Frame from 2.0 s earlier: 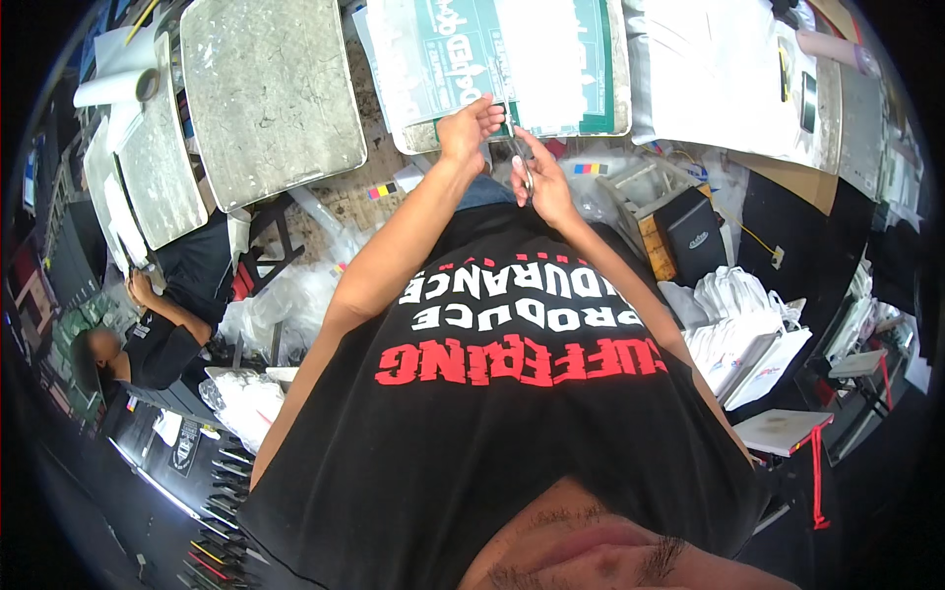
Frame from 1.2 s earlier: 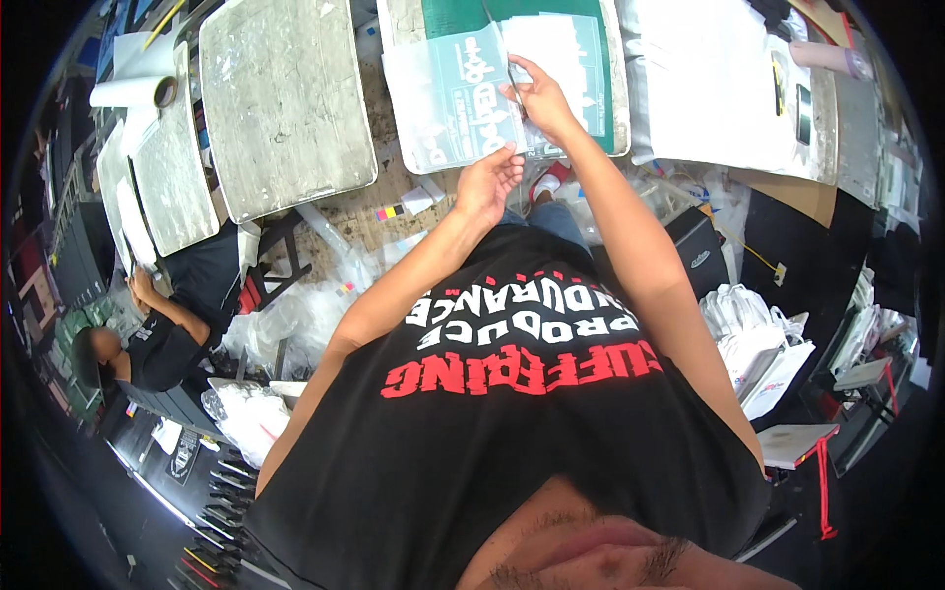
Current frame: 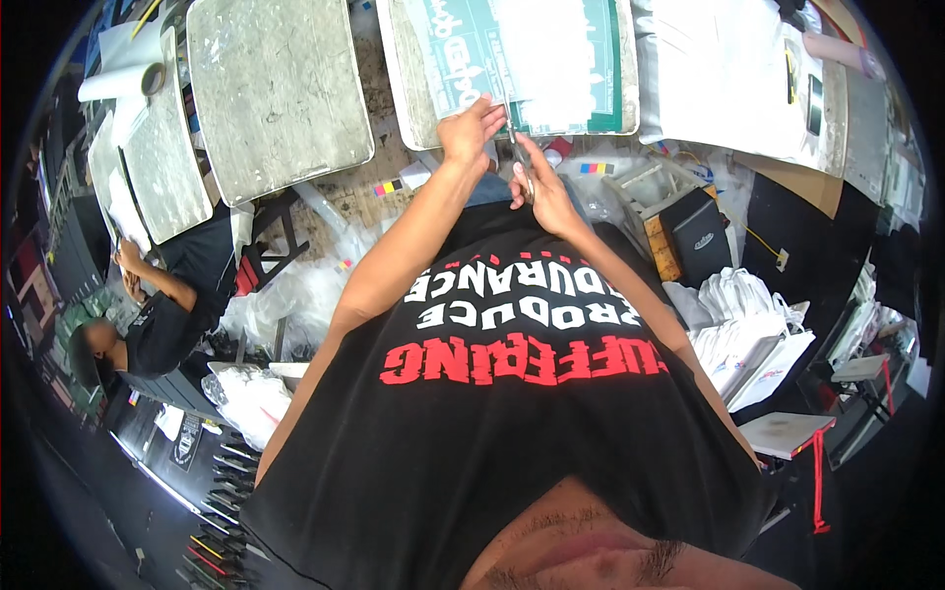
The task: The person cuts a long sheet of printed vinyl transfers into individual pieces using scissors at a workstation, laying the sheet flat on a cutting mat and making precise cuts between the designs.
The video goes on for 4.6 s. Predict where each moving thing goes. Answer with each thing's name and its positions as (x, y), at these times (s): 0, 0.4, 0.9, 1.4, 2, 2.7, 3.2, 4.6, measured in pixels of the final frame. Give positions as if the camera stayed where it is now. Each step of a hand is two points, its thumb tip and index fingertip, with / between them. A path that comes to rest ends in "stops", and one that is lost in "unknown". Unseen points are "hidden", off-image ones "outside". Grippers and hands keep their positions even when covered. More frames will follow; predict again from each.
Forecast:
metal scissors: (515, 147) (519, 150) (519, 132) (625, 27) (634, 35) (763, 12) (765, 25) (531, 224)
short printed transfer sheet: (465, 56) (465, 54) (458, 57) (533, 62) (608, 28) hidden hidden hidden
stack of cut transfer pieces: (549, 59) (549, 59) (549, 59) (549, 59) (699, 50) hidden hidden hidden
left hand: (485, 96)/(489, 99) (488, 97)/(490, 100) (489, 104)/(486, 102) (540, 128)/(545, 137) (639, 84)/(605, 46) (539, 95)/(513, 82) (502, 342)/(498, 341) (458, 440)/(463, 436)
right hand: (514, 167)/(514, 138) (515, 170)/(517, 139) (509, 137)/(511, 109) (593, 44)/(622, 33) (617, 59)/(635, 52) (757, 34)/(764, 28) (754, 33)/(759, 30) (563, 229)/(544, 212)

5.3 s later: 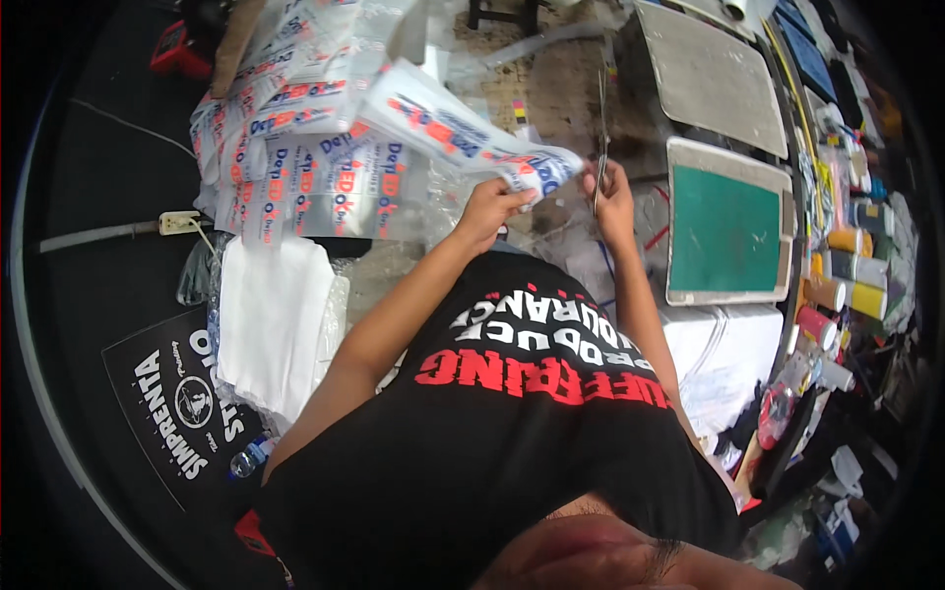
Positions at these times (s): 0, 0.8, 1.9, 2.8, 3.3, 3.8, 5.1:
metal scissors: (602, 147) (850, 224) (701, 326) (696, 380) (711, 364) (656, 290) (656, 263)
long narrow transfer strip: (465, 137) (786, 215) (695, 152) (705, 220) stops
left hand: (525, 187)/(525, 183) (776, 168)/(784, 175) (669, 58)/(696, 66) (692, 246)/(682, 245) (712, 231)/(732, 219) (705, 227)/(722, 223) (714, 217)/(718, 219)
right hand: (584, 177)/(594, 163) (848, 206)/(861, 200) (694, 317)/(693, 321) (691, 358)/(677, 378) (698, 343)/(692, 365) (647, 292)/(644, 288) (649, 264)/(635, 255)

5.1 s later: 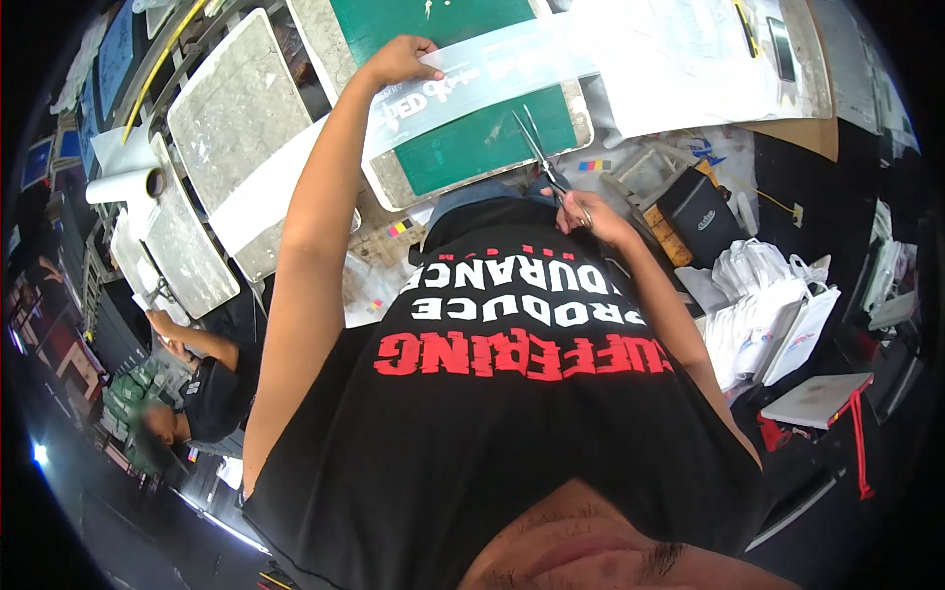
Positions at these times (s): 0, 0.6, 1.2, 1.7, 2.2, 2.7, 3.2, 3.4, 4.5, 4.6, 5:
metal scissors: (548, 167) (517, 147) (503, 101) (540, 37) (537, 164) (500, 160) (491, 143) (497, 172) (475, 112) (474, 108) (487, 113)
long narrow transfer strip: (458, 81) (450, 90) (438, 109) (436, 108) (445, 92) (424, 104) (424, 102) (426, 90) (416, 104) (414, 103) (400, 121)
left hand: (439, 79)/(432, 61) (437, 80)/(433, 64) (446, 93)/(446, 76) (434, 92)/(433, 76) (352, 123)/(358, 112) (341, 127)/(350, 117) (342, 127)/(353, 115) (336, 119)/(348, 108) (345, 123)/(355, 109) (345, 124)/(357, 110) (352, 127)/(363, 113)
right hand: (559, 198)/(545, 191) (516, 162)/(514, 173) (497, 118)/(501, 132) (535, 74)/(547, 55) (566, 190)/(558, 201) (521, 181)/(514, 196) (510, 163)/(498, 182) (525, 180)/(506, 211) (479, 134)/(490, 149) (477, 128)/(486, 144) (464, 115)/(476, 123)

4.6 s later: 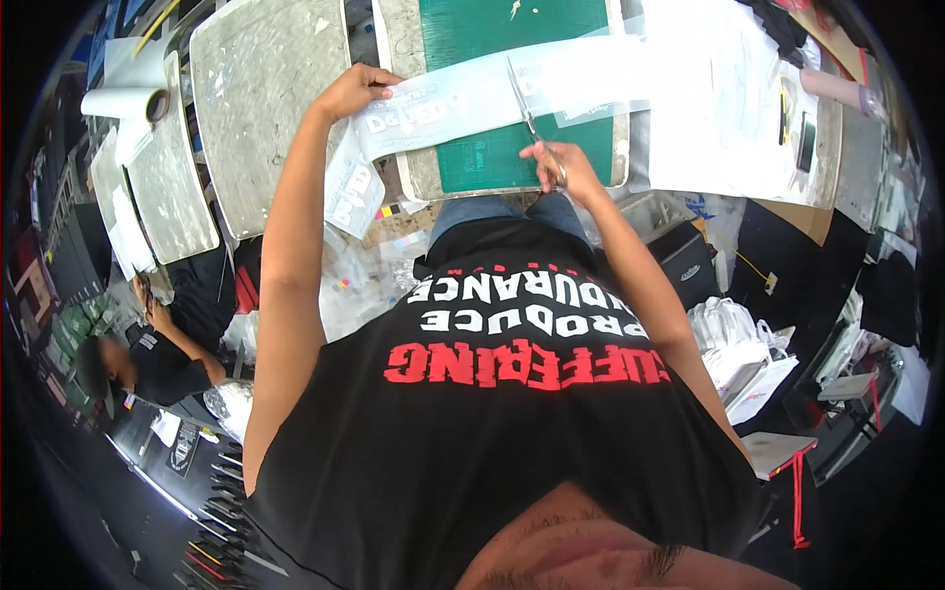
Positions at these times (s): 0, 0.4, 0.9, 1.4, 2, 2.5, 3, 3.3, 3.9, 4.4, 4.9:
metal scissors: (529, 121) (541, 130) (672, 111) (544, 201) (534, 189) (529, 192) (520, 177) (516, 163) (636, 155) (653, 82) (766, 65)
long narrow transfer strip: (465, 96) (450, 110) (503, 118) (483, 113) (475, 118) (475, 121) (473, 121) (455, 130) (534, 90) (583, 82) hidden
left hand: (388, 95)/(404, 83) (396, 100)/(411, 90) (433, 125)/(432, 104) (391, 135)/(406, 114) (420, 115)/(416, 111) (421, 116)/(413, 111) (425, 118)/(416, 114) (424, 121)/(417, 117) (528, 66)/(513, 50) (609, 72)/(592, 44) (492, 123)/(486, 118)
right hand: (528, 142)/(527, 159) (520, 125)/(525, 135) (648, 134)/(650, 135) (557, 232)/(553, 237) (543, 211)/(532, 220) (531, 216)/(528, 218) (517, 197)/(514, 203) (518, 186)/(517, 200) (616, 177)/(608, 178) (612, 78)/(643, 86) (745, 83)/(763, 80)

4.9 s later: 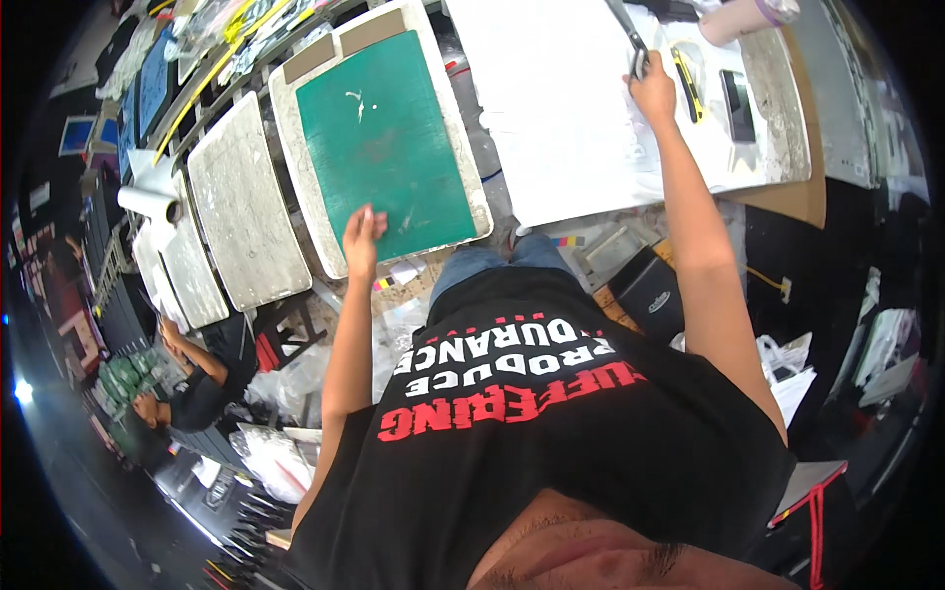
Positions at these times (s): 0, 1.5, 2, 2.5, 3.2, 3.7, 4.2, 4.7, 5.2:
metal scissors: (635, 40) (398, 379) (362, 443) (296, 451) (337, 101) (422, 71) (462, 84) (486, 60) (549, 286)
long wide transfer sheet: hidden (393, 493) (372, 501) (362, 453) (303, 245) (324, 197) (303, 225) (328, 203) (350, 204)
left hand: (366, 214)/(371, 208) (415, 485)/(412, 485) (366, 479)/(361, 481) (393, 454)/(391, 431) (227, 347)/(221, 332) (214, 301)/(214, 282) (200, 302)/(198, 286) (228, 295)/(232, 297) (461, 241)/(477, 237)
right hand: (621, 74)/(640, 59) (420, 384)/(409, 370) (361, 450)/(369, 439) (331, 447)/(319, 442) (372, 131)/(355, 112) (464, 86)/(452, 66) (498, 93)/(485, 78) (500, 87)/(504, 64) (552, 310)/(547, 307)

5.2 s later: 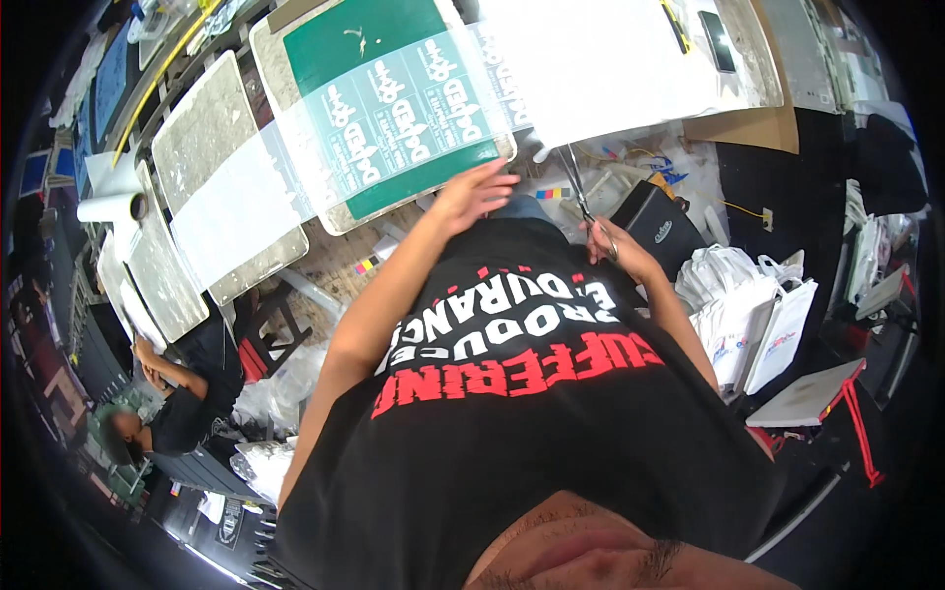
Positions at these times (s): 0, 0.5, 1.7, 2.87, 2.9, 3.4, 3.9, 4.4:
metal scissors: (583, 204) (575, 172) (559, 127) (553, 190) (555, 191) (522, 180) (473, 185) (463, 177)
long wide transfer sheet: (362, 136) (380, 110) (380, 126) (356, 143) (350, 144) (327, 155) (316, 161) (319, 158)
left hand: (490, 163)/(502, 162) (519, 103)/(521, 109) (536, 117)/(537, 118) (440, 177)/(442, 184) (424, 175)/(422, 181) (293, 177)/(253, 186) (397, 144)/(380, 120) (401, 119)/(381, 95)
right hand: (594, 224)/(581, 229) (584, 195)/(570, 196) (566, 145)/(559, 129) (569, 220)/(557, 202) (562, 212)/(552, 192) (518, 197)/(520, 164) (488, 215)/(484, 188) (467, 203)/(467, 173)

